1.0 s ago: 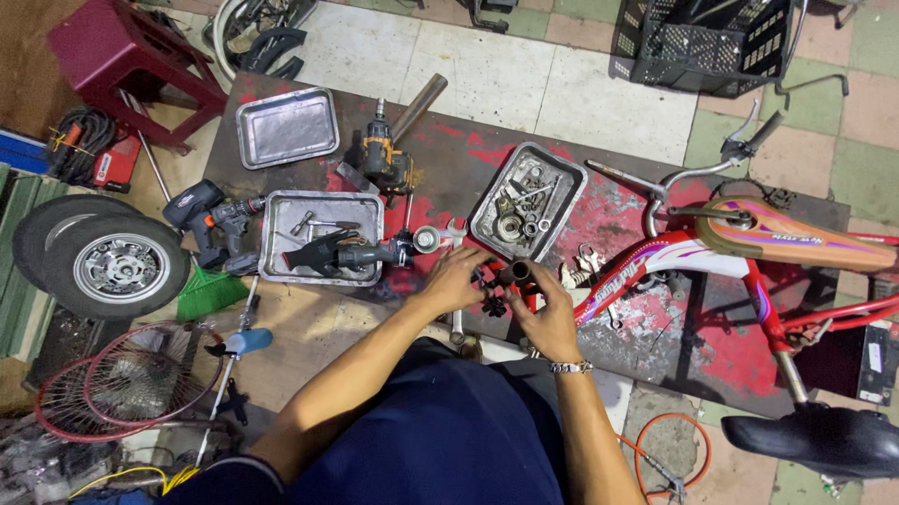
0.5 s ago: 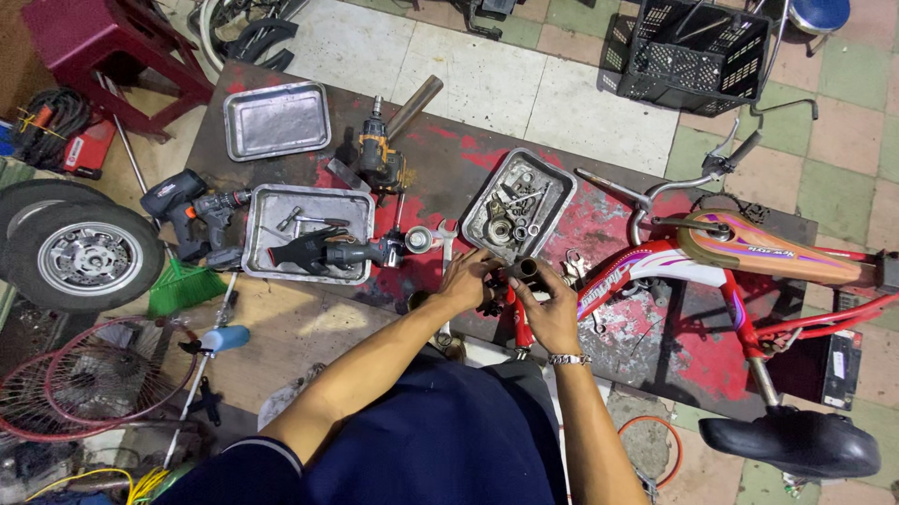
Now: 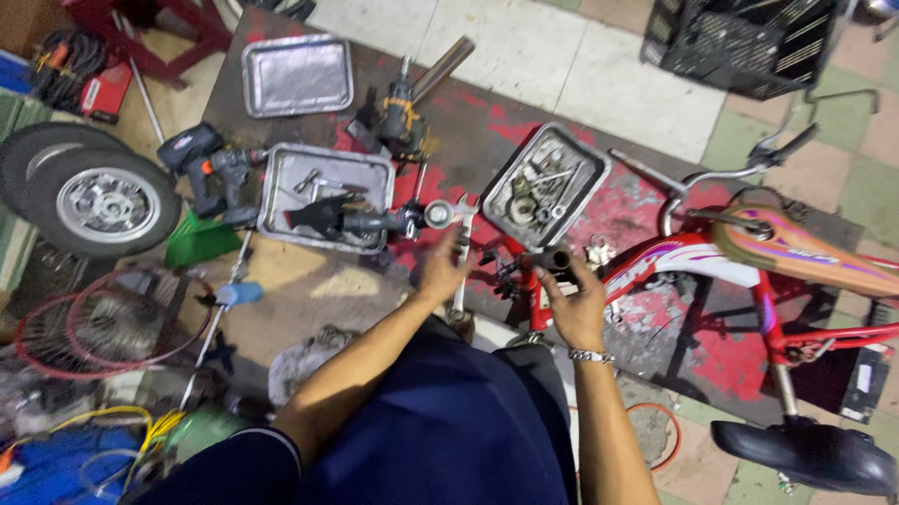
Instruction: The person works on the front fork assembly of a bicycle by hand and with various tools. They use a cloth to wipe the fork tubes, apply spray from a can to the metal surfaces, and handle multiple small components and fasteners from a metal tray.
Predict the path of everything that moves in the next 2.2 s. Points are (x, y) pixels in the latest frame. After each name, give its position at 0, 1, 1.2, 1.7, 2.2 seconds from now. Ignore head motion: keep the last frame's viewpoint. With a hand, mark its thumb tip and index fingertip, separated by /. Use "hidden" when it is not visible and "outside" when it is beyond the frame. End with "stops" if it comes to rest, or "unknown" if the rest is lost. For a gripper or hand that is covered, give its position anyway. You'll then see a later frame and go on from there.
red bicycle fork with dark steerer tube: (539, 276) (553, 266) (548, 267) (545, 308) (547, 311)
small open jar of yellow grease: (434, 274) (435, 269) (429, 267) (519, 275) (517, 285)
left hand: (473, 261)/(464, 236) (446, 293)/(427, 254) (446, 283)/(418, 251) (504, 318)/(503, 227) (498, 336)/(513, 274)
right hand: (537, 270)/(553, 253) (556, 272)/(572, 265) (554, 272)/(565, 264) (506, 314)/(536, 246) (504, 313)/(539, 252)

